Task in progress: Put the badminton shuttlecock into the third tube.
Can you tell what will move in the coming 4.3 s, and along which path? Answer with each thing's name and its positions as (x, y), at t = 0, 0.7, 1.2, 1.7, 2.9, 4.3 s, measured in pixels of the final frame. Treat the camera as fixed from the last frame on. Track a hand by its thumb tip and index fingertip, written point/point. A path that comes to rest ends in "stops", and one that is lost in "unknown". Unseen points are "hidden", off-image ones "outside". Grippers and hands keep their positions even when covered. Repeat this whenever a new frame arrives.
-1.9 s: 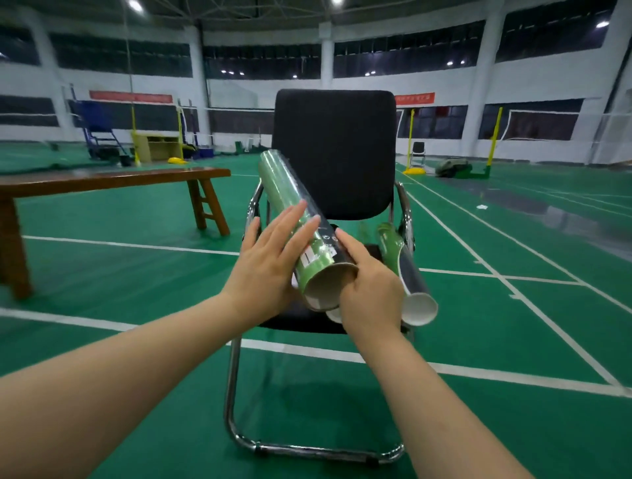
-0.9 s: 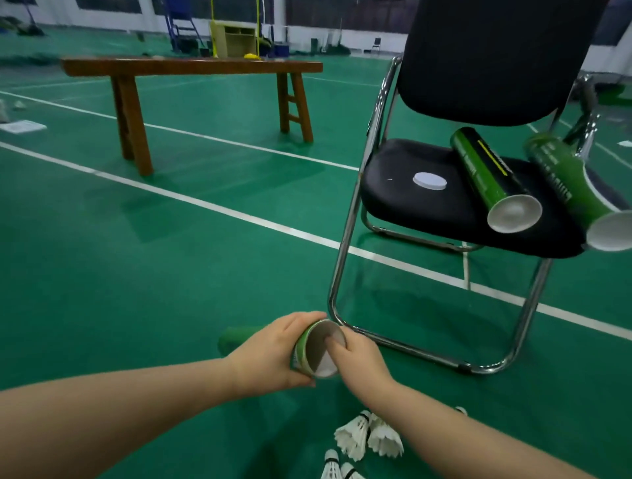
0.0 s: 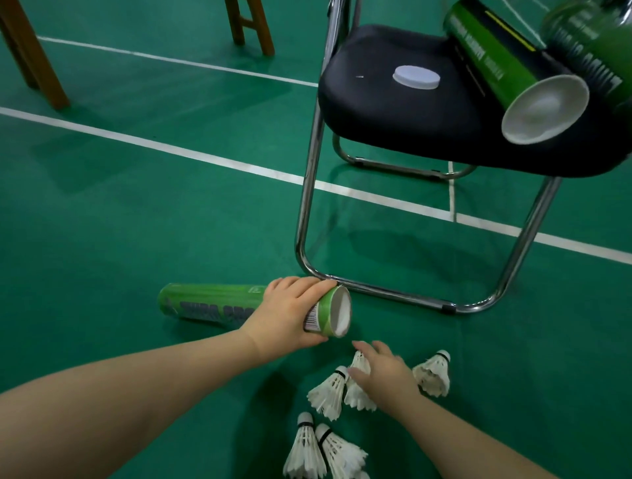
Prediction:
green shuttlecock tube: (252, 304) (247, 304) (242, 300) (236, 300) (243, 305) (240, 294)
stack of white shuttlecocks: (360, 382) (378, 362) (377, 333) (355, 315) (322, 376) (338, 284)
left hand: (328, 339)/(333, 280) (322, 335)/(325, 273) (314, 323)/(314, 261) (316, 316)/(311, 258) (314, 336)/(316, 272) (321, 315)/(316, 249)
right hand: (349, 362)/(355, 337) (367, 356)/(367, 324) (384, 312)/(354, 314) (345, 285)/(330, 301) (294, 383)/(289, 342) (381, 240)/(369, 247)

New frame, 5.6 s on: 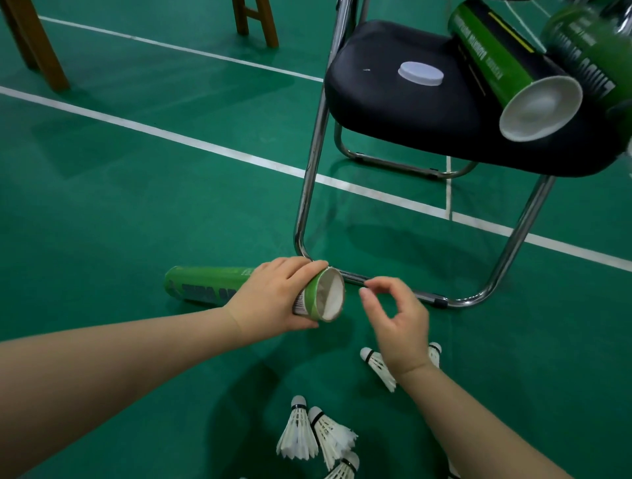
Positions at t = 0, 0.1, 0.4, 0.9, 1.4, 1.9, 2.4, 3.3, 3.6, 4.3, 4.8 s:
green shuttlecock tube: (252, 288) (254, 289) (264, 290) (266, 282) (279, 287) (276, 285) (301, 294) (319, 303) (315, 295) (239, 289) (179, 308)
white feather shuttlecock: (379, 366) (379, 366) (379, 366) (402, 297) (368, 285) (358, 279) hidden hidden hidden hidden hidden
white feather shuttlecock: (433, 355) (433, 355) (433, 355) (433, 355) (433, 355) (433, 355) (433, 355) (448, 342) (472, 291) (325, 269) hidden
left hand: (317, 326)/(324, 261) (320, 326)/(327, 262) (329, 329)/(336, 267) (331, 317)/(337, 255) (350, 311)/(351, 254) (347, 311)/(346, 251) (380, 327)/(386, 264) (393, 341)/(401, 279) (385, 325)/(390, 261) (319, 306)/(314, 235) (261, 325)/(282, 268)
right hand: (362, 292)/(362, 287) (371, 310)/(377, 293) (381, 383)/(398, 337) (391, 314)/(415, 285) (349, 298)/(367, 248) (336, 309)/(335, 297) (418, 287)/(405, 285) (435, 344)/(450, 338) (451, 285)/(461, 265) (337, 272)/(323, 270) (233, 339)/(232, 327)

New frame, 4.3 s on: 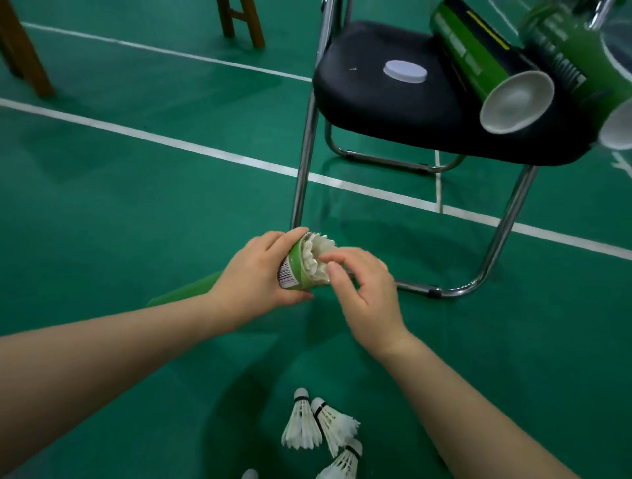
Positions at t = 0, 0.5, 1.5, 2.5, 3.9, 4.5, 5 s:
green shuttlecock tube: (235, 284) (178, 305) (160, 320) (154, 323) (160, 324) (185, 332) (165, 372)
white feather shuttlecock: (301, 421) (301, 421) (301, 421) (298, 421) (268, 295) hidden hidden
left hand: (313, 297)/(306, 230) (258, 318)/(276, 263) (253, 340)/(260, 268) (252, 345)/(259, 271) (258, 333)/(261, 262) (276, 365)/(301, 296) (271, 410)/(289, 323)
right hand: (329, 263)/(316, 262) (232, 332)/(230, 321) (287, 426)/(304, 374) (287, 454)/(291, 385) (244, 331)/(245, 297) (244, 366)/(246, 351) (330, 424)/(360, 381)

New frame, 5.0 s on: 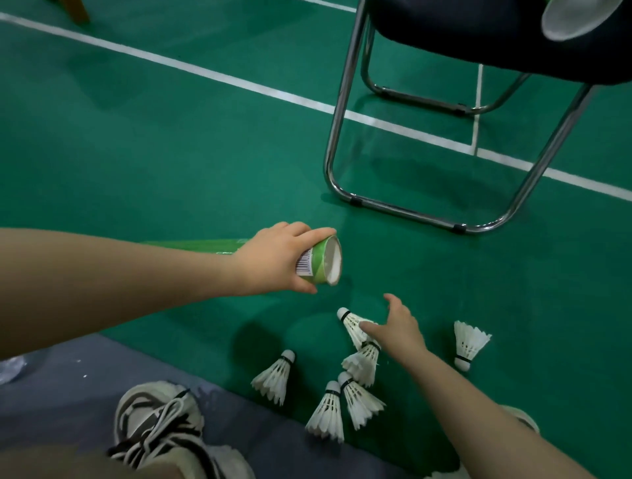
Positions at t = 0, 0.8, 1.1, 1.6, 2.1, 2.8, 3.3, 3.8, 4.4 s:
green shuttlecock tube: (232, 255) (242, 262) (241, 257) (249, 262) (246, 258) (241, 268) (223, 272) (189, 278) (191, 275)
white feather shuttlecock: (355, 326) (365, 298) (388, 265) (345, 265) (341, 247) hidden hidden hidden hidden
white feather shuttlecock: (275, 377) (275, 377) (275, 377) (275, 377) (275, 377) (275, 377) (275, 377) (275, 377) (270, 344)
left hand: (317, 293)/(333, 227) (316, 299)/(332, 237) (315, 292)/(330, 230) (324, 297)/(340, 235) (325, 287)/(338, 227) (304, 299)/(330, 251) (294, 315)/(315, 253) (267, 309)/(284, 245) (271, 305)/(287, 242)
right hand: (359, 321)/(385, 294) (363, 306)/(381, 283) (401, 270)/(397, 251) (340, 244)/(347, 224) (334, 256)/(338, 278) (283, 308)/(281, 285) (299, 312)/(316, 271) (294, 372)/(251, 339) (273, 363)/(261, 323)

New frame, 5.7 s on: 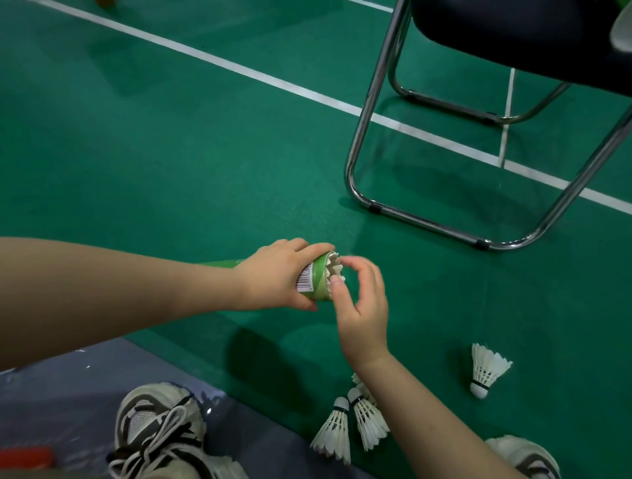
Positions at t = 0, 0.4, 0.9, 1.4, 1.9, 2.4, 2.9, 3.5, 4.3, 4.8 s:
green shuttlecock tube: (235, 275) (227, 278) (244, 280) (275, 308) (289, 318) (293, 314) (296, 312) (313, 299) (306, 308) (318, 309)
white feather shuttlecock: (487, 369) (487, 369) (487, 369) (487, 369) (487, 372) (486, 374) (475, 366) (412, 295) hidden hidden
left hand: (318, 306)/(332, 243) (312, 313)/(327, 251) (327, 322)/(348, 256) (352, 361)/(380, 290) (370, 373)/(395, 307) (380, 364)/(399, 301) (383, 360)/(400, 298) (395, 326)/(404, 268) (390, 343)/(403, 282) (402, 345)/(412, 279)
right hand: (334, 277)/(331, 258) (300, 293)/(295, 294) (334, 275)/(326, 292) (396, 329)/(390, 317) (441, 351)/(487, 318) (477, 347)/(523, 339) (472, 348)/(502, 344) (400, 299)/(406, 277) (376, 318)/(368, 319) (425, 353)/(405, 314)

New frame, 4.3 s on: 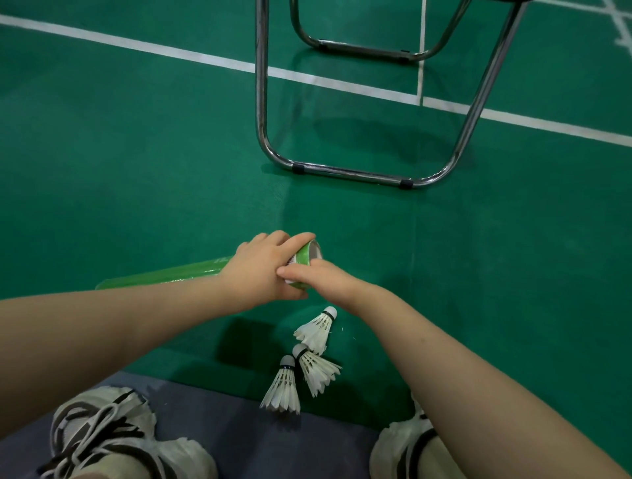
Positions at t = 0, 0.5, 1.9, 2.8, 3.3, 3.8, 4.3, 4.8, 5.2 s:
green shuttlecock tube: (212, 278) (227, 277) (220, 271) (215, 268) (220, 264) (213, 284) (212, 293) (213, 288) (208, 288)
white feather shuttlecock: (317, 330) (317, 330) (341, 241) hidden hidden hidden hidden hidden hidden
white feather shuttlecock: (315, 367) (315, 367) (315, 367) (315, 367) (315, 367) (315, 367) (315, 367) (364, 304) (331, 289)
left hand: (305, 292)/(311, 232) (318, 292)/(320, 227) (315, 283)/(315, 221) (313, 271)/(311, 212) (315, 264)/(309, 206) (317, 303)/(322, 239) (314, 317)/(321, 251) (313, 308)/(319, 243) (311, 308)/(317, 246)
right hand: (282, 271)/(277, 274) (350, 295)/(328, 264) (345, 229)/(345, 216) (297, 226)/(290, 249) (315, 252)/(315, 250) (302, 321)/(322, 302) (291, 386)/(316, 346) (365, 298)/(364, 302) (326, 264)/(323, 274)

